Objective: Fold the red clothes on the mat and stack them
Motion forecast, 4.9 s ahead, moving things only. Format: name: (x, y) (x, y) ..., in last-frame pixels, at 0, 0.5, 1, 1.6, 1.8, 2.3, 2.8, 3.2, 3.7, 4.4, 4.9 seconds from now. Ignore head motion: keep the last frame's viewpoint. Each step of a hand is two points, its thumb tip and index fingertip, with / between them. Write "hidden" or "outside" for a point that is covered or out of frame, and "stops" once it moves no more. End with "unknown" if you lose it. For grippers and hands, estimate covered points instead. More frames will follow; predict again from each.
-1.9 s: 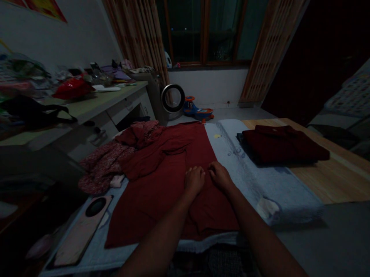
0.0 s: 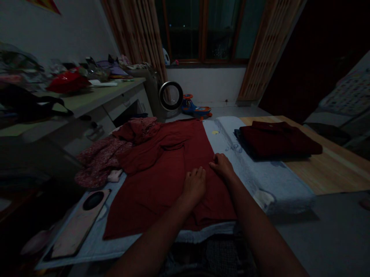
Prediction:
left hand: (202, 180)/(205, 171) (202, 180)/(206, 171) (202, 180)/(206, 171) (202, 182)/(206, 172) (202, 182)/(206, 172) (201, 183)/(205, 175) (201, 188)/(204, 179) (201, 189)/(204, 180) (201, 188)/(204, 181) (206, 182)/(203, 176) (205, 182)/(204, 171)
right hand: (211, 163)/(214, 161) (204, 166)/(213, 161) (209, 162)/(216, 160) (212, 159)/(216, 159) (206, 167)/(215, 160) (214, 162)/(216, 160) (204, 168)/(206, 168) (202, 171)/(209, 167) (215, 164)/(218, 163) (213, 163)/(215, 162) (201, 168)/(210, 165)

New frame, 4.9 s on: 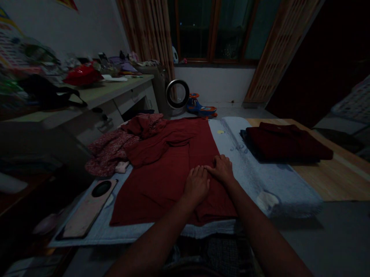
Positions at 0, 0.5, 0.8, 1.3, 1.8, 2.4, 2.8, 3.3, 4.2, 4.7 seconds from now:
left hand: (209, 180)/(208, 169) (209, 180)/(207, 171) (209, 180)/(207, 171) (209, 180)/(207, 170) (208, 180)/(207, 171) (209, 181)/(207, 170) (208, 181)/(207, 171) (209, 181)/(207, 171) (207, 182)/(207, 171) (208, 182)/(207, 176)
right hand: (206, 165)/(214, 163) (214, 160)/(219, 159) (216, 158)/(219, 159) (208, 163)/(220, 159) (215, 159)/(220, 159) (207, 163)/(220, 158) (214, 159)/(219, 159) (215, 157)/(220, 159) (214, 159)/(220, 159) (214, 163)/(219, 159)

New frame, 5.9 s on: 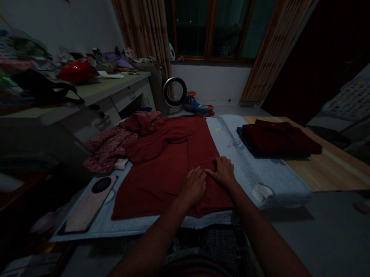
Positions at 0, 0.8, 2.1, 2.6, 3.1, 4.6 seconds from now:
left hand: (204, 182)/(208, 174) (208, 178)/(209, 169) (210, 177)/(207, 166) (210, 177)/(207, 167) (209, 177)/(206, 166) (207, 180)/(203, 167)
right hand: (206, 169)/(214, 163) (221, 159)/(223, 156) (208, 164)/(215, 160) (216, 160)/(218, 158) (209, 160)/(219, 152) (213, 155)/(217, 150)

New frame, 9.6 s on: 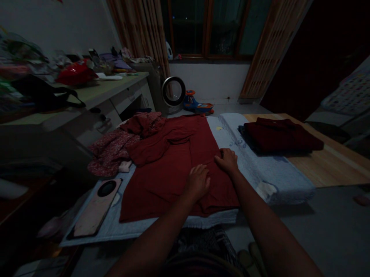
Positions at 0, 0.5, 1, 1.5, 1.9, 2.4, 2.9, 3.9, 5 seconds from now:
left hand: (208, 178)/(210, 172) (208, 179)/(210, 172) (208, 178)/(210, 172) (208, 179)/(209, 173) (209, 180)/(208, 171) (212, 182)/(208, 168) (218, 195)/(214, 176) (202, 184)/(202, 170) (147, 154)/(144, 147)
right hand: (216, 156)/(220, 151) (209, 160)/(219, 151) (215, 155)/(220, 151) (218, 152)/(219, 151) (220, 152)/(220, 151) (218, 166)/(217, 158) (216, 182)/(213, 171) (214, 178)/(212, 167) (196, 165)/(196, 155)

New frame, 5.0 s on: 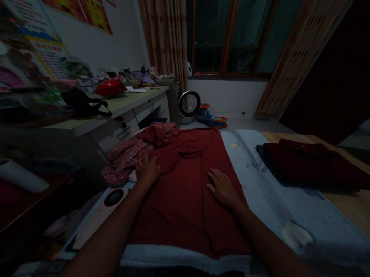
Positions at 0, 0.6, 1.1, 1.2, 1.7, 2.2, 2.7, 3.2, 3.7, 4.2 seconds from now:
left hand: (158, 165)/(156, 158) (164, 168)/(160, 161) (161, 166)/(158, 157) (160, 166)/(156, 156) (167, 164)/(156, 156) (176, 164)/(168, 160) (165, 161)/(167, 163) (167, 160)/(167, 159) (167, 162)/(166, 159) (163, 158)/(164, 152)

